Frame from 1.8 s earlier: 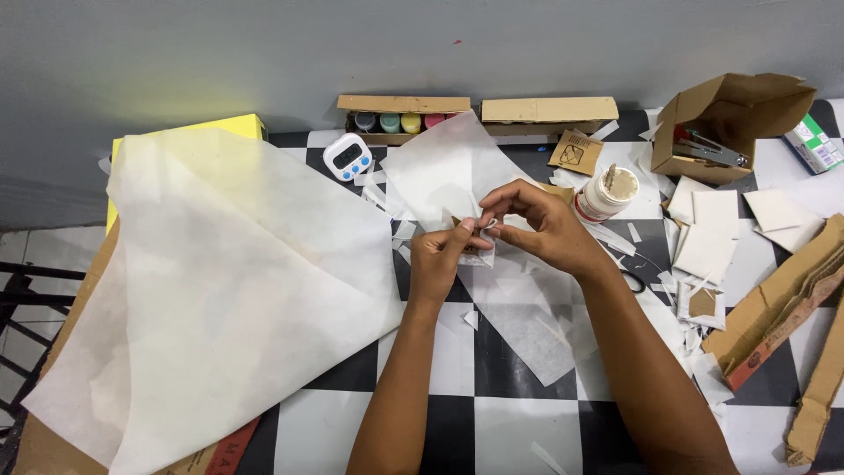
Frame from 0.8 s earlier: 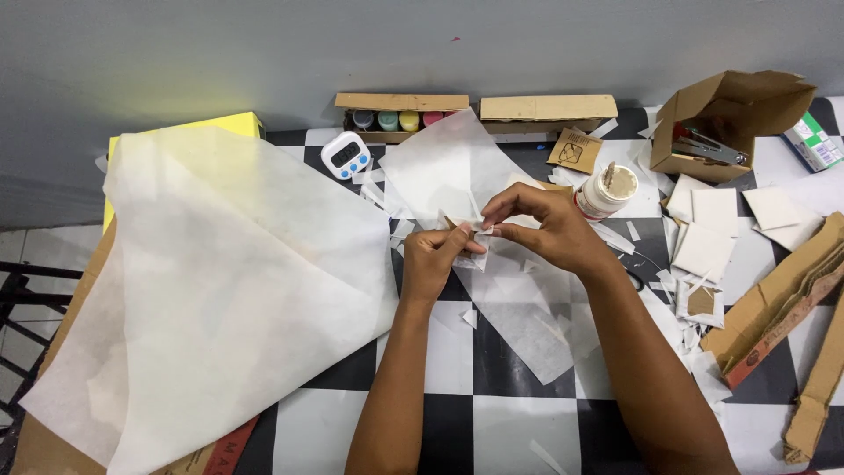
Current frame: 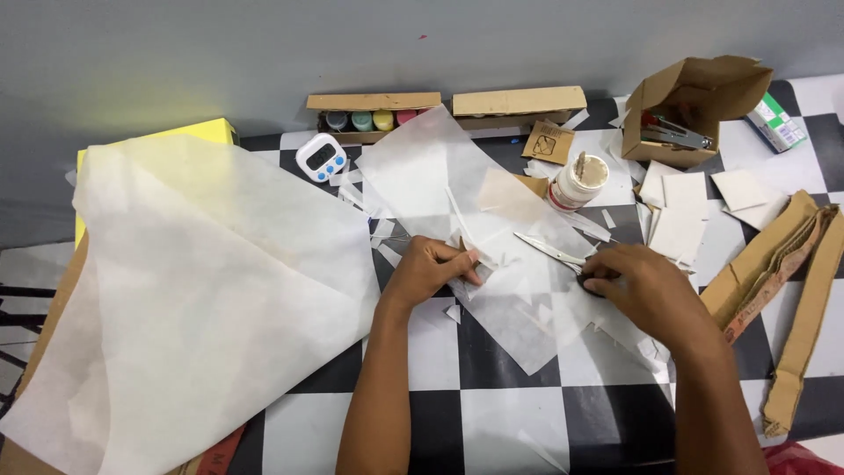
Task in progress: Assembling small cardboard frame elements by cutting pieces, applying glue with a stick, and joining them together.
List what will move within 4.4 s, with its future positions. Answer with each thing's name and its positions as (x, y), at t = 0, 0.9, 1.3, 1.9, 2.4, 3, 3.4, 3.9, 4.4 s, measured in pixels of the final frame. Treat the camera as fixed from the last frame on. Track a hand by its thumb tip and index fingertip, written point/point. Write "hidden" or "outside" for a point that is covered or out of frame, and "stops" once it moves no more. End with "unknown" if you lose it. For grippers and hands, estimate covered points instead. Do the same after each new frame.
small cardboard square wrapped in white paper: (477, 261) (478, 266) (477, 267) (477, 267) (478, 269) (477, 269) (480, 272) (489, 272) (494, 244)
black-handled scissors: (570, 261) (571, 275) (549, 276) (548, 276) (547, 278) (564, 259) (561, 265) (585, 276) (585, 276)
left hand: (478, 255)/(480, 275) (480, 258)/(481, 278) (478, 258)/(480, 277) (478, 259)/(480, 278) (480, 262)/(481, 281) (479, 262)/(481, 283) (484, 268)/(484, 290) (491, 276)/(492, 292) (492, 255)/(490, 228)
right hand: (589, 285)/(587, 280) (596, 315)/(579, 272) (584, 302)/(564, 265) (587, 291)/(566, 264) (583, 290)/(560, 266) (592, 283)/(579, 256) (586, 294)/(572, 276) (497, 293)/(495, 277) (504, 262)/(510, 253)

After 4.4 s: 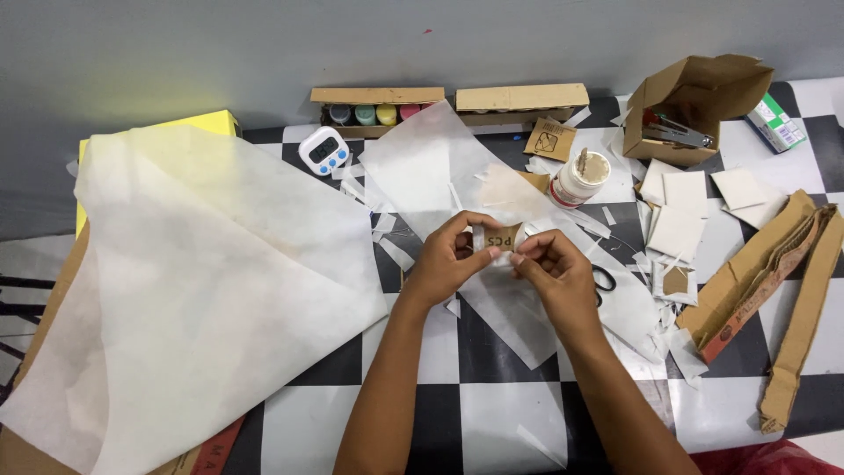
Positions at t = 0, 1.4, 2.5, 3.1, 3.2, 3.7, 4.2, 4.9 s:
small cardboard square wrapped in white paper: (501, 241) (484, 246) (475, 244) (477, 247) (477, 248) (478, 254) stops
black-handled scissors: (597, 277) hidden (571, 269) (594, 254) (591, 261) (571, 261) (567, 261) (564, 262)
left hand: (499, 252)/(498, 225) (504, 254)/(499, 230) (493, 250)/(492, 238) (495, 256)/(494, 243) (496, 258)/(497, 243) (500, 264)/(501, 249) stops
right hand: (511, 259)/(518, 250) (513, 248)/(511, 234) (596, 297)/(600, 286) (619, 298)/(601, 250) (624, 301)/(598, 255) (612, 287)/(586, 249) (617, 276)/(587, 249) (610, 283)/(579, 249)

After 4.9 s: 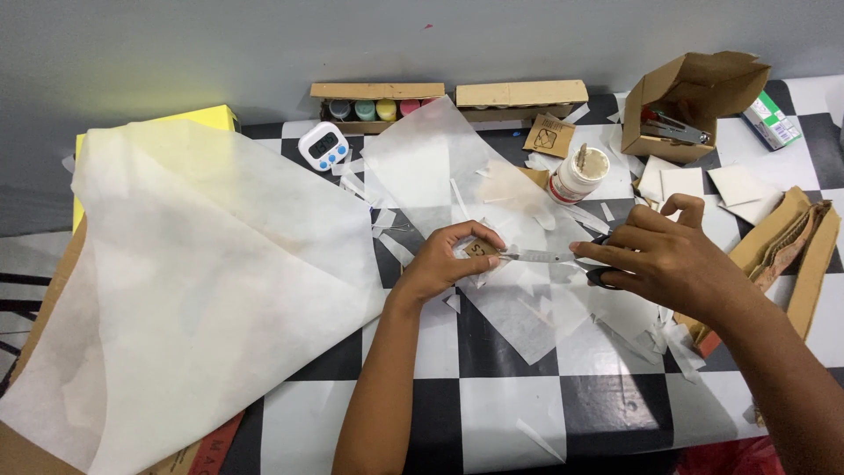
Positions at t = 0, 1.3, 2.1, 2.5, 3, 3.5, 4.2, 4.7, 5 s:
small cardboard square wrapped in white paper: (477, 251) (457, 222) (481, 217) (470, 218) stops
black-handled scissors: (562, 257) (549, 235) (585, 263) stops
left hand: (499, 262)/(501, 248) (480, 221)/(476, 208) (461, 218)/(457, 199) (455, 212)/(451, 206) (473, 224)/(464, 217) stops
right hand: (607, 278)/(576, 244) (550, 252)/(541, 235) (492, 207)/(491, 167) (489, 224)/(491, 181) (492, 217)/(499, 176) (489, 217)/(494, 182) (488, 212)/(493, 180) (487, 213)/(490, 186) (487, 214)/(488, 189)

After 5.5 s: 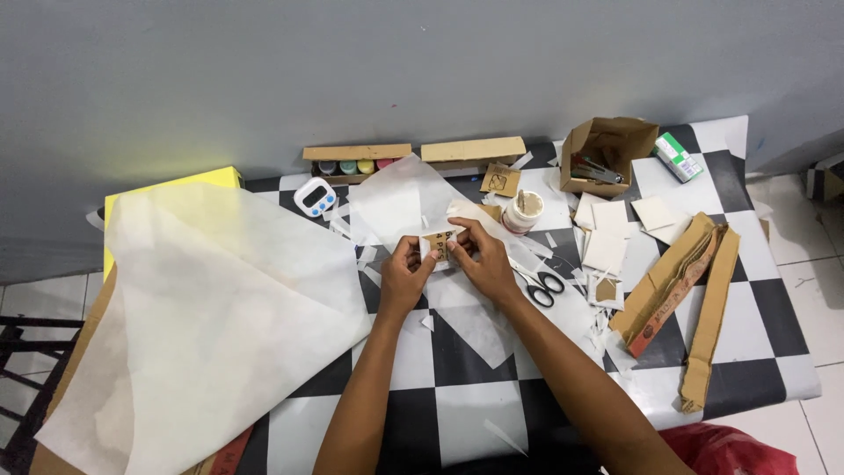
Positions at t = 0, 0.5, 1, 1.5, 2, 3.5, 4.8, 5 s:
wooden glue stick: (521, 201) (521, 201) (530, 200) (541, 199) (550, 208) (463, 237) (465, 235) (471, 233)
left hand: (436, 251)/(431, 249) (430, 247)/(424, 246) stops
right hand: (452, 243)/(451, 221) (543, 187)/(546, 176) (535, 204)/(527, 194) (540, 205)/(539, 196) (583, 207)/(586, 200) (489, 240)/(494, 233) (493, 236)/(497, 232) (500, 236)/(504, 230)

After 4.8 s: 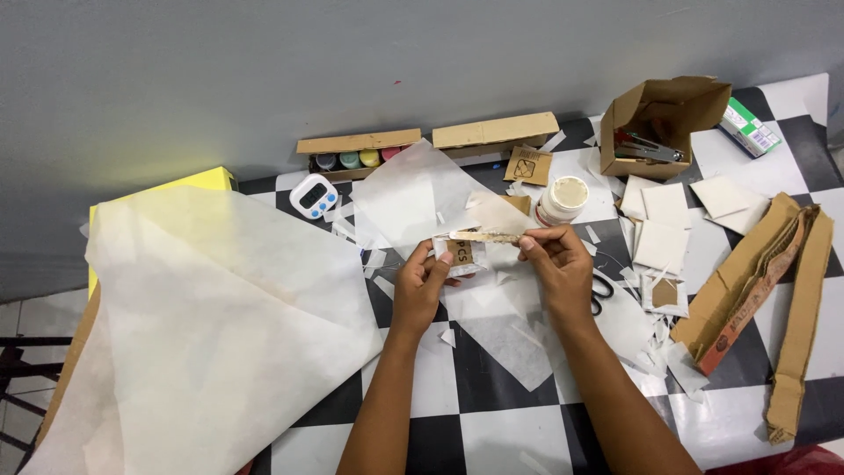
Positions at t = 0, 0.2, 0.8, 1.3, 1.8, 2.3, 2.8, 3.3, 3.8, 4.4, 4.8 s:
wooden glue stick: (488, 237) (495, 235) (487, 238) (480, 238) (482, 236) (480, 238) (469, 245) (472, 241) (485, 234) (489, 233) (493, 231)
left hand: (448, 254)/(452, 242) (441, 253)/(446, 238) (441, 253)/(436, 234) (444, 255)/(441, 236) (443, 254)/(439, 235) (445, 255)/(442, 237) (451, 254)/(445, 236) (446, 252)/(441, 234) stops
right hand: (523, 240)/(528, 234) (532, 238)/(536, 231) (515, 252)/(526, 245) (510, 250)/(515, 244) (511, 252)/(516, 245) (504, 254)/(511, 247) (497, 257)/(501, 250) (502, 255)/(507, 248) (511, 250)/(516, 244) (515, 246)/(520, 240) (520, 245)/(524, 236)

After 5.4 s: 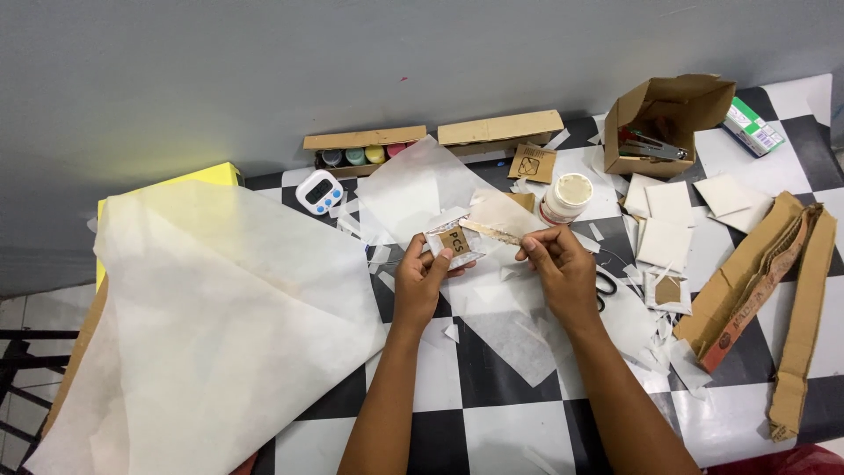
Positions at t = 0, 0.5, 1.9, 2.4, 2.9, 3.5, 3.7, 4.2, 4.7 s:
wooden glue stick: (493, 232) (493, 233) (491, 232) (479, 242) (487, 236) (492, 238) (499, 233) (475, 243) (486, 236)
right hand: (527, 238)/(524, 238) (526, 240)/(524, 237) (523, 240)/(527, 239) (517, 248)/(516, 246) (521, 241)/(519, 241) (527, 240)/(525, 241) (533, 238)/(531, 238) (511, 247)/(509, 245) (522, 241)/(521, 241)

